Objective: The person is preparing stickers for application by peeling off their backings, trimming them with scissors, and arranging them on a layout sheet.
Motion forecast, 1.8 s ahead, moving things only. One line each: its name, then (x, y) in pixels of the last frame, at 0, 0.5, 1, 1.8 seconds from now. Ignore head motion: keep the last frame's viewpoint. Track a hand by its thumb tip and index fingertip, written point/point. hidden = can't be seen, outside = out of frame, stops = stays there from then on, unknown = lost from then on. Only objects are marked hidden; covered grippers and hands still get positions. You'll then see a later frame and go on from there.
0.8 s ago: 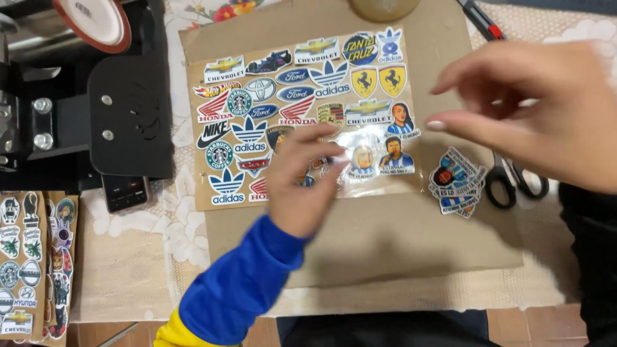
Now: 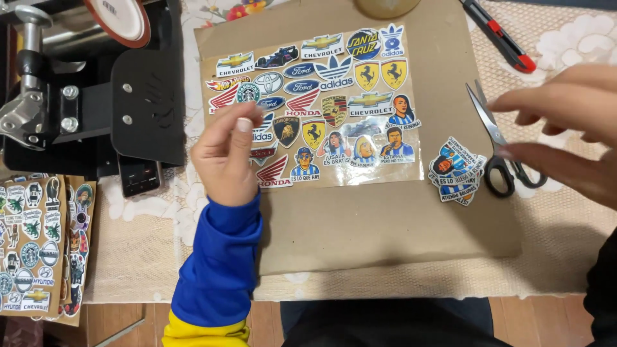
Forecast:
black-handled scissors: (501, 151) (501, 151) (516, 140) (388, 202)
small clear strip of film: (258, 110) (163, 115) (180, 118) (323, 164)
left hand: (245, 119)/(253, 106) (148, 138)/(158, 116) (184, 132)/(176, 122) (320, 169)/(303, 157)
right hand: (510, 156)/(493, 108) (505, 173)/(499, 135) (526, 171)/(525, 140) (396, 250)/(399, 203)

